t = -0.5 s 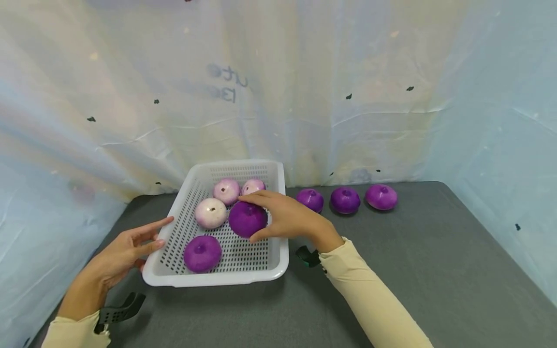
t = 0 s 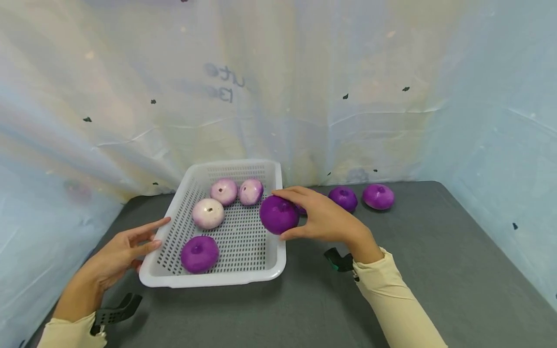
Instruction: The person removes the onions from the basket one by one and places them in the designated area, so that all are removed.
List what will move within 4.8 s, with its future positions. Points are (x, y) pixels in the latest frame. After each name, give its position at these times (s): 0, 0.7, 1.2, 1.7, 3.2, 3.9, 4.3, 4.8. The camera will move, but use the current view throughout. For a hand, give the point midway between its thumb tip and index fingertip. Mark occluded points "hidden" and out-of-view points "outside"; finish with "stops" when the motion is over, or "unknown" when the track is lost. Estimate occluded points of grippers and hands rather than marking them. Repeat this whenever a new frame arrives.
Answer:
dark purple onion: (279, 215) (312, 202) (348, 189) (376, 186) (418, 184) (413, 194) stops
right hand: (272, 216) (306, 204) (343, 190) (371, 186) (416, 183) (412, 193) (413, 192) (412, 180)

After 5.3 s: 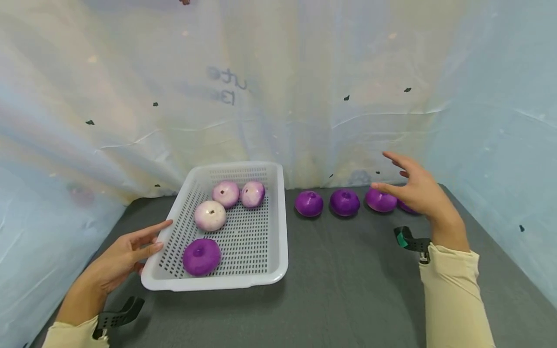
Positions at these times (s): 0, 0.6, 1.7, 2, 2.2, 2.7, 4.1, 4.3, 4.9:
bright purple onion: (202, 256) (202, 256) (202, 256) (202, 256) (200, 259) (202, 262) (231, 233) (237, 240) (243, 240)
right hand: (374, 169) (258, 208) (199, 247) (196, 259) (193, 266) (195, 265) (225, 236) (230, 242) (237, 243)

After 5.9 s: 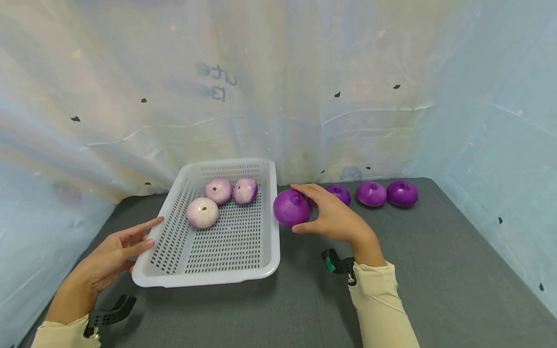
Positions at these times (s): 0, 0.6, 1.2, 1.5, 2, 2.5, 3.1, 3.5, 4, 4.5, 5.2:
bright purple onion: (292, 208) (305, 214) (305, 223) (305, 225) (305, 227) (301, 231) stops
purple onion with pale underside: (245, 190) (245, 190) (245, 190) (245, 190) (245, 190) (245, 190) (245, 190) (245, 190) (244, 191) (241, 195) (233, 210)
right hand: (288, 208) (302, 214) (303, 223) (303, 226) (302, 227) (303, 223) (278, 203) (245, 199) (238, 202) (236, 199) (226, 203)

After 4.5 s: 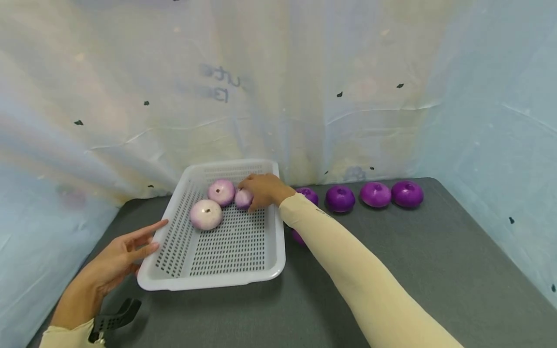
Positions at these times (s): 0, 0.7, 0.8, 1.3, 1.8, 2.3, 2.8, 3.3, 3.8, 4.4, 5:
purple onion with pale underside: (245, 197) (237, 212) (237, 212) (238, 215) (238, 219) (239, 219) (232, 213) (230, 214) (253, 225) (266, 233) (277, 230)
right hand: (239, 201) (229, 205) (228, 201) (231, 214) (231, 219) (233, 221) (226, 214) (223, 215) (246, 227) (259, 235) (272, 230)

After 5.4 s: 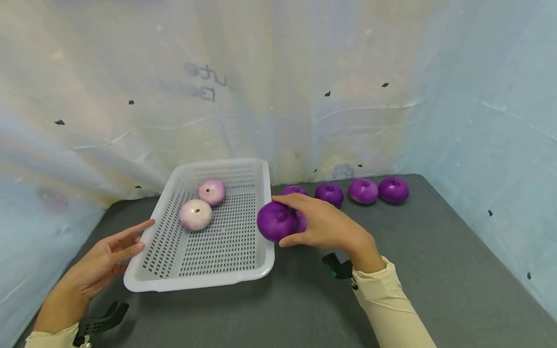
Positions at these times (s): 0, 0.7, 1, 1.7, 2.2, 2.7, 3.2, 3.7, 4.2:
purple onion with pale underside: (277, 221) (324, 205) (336, 204) (336, 217) (335, 221) (336, 223) (335, 223) stops
right hand: (272, 222) (319, 205) (331, 204) (332, 218) (331, 221) (331, 222) (332, 221) (333, 207) (254, 193)

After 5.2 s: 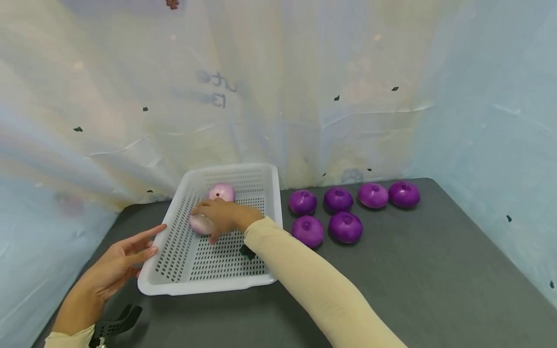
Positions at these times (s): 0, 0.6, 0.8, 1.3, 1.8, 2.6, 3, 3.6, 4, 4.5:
pink onion with white underside: (203, 220) (202, 237) (200, 238) (209, 235) (209, 238) (198, 227) (218, 228) (263, 232) (267, 234) (286, 225)
right hand: (194, 230) (191, 238) (186, 229) (192, 231) (201, 243) (188, 231) (208, 231) (254, 234) (259, 236) (278, 226)

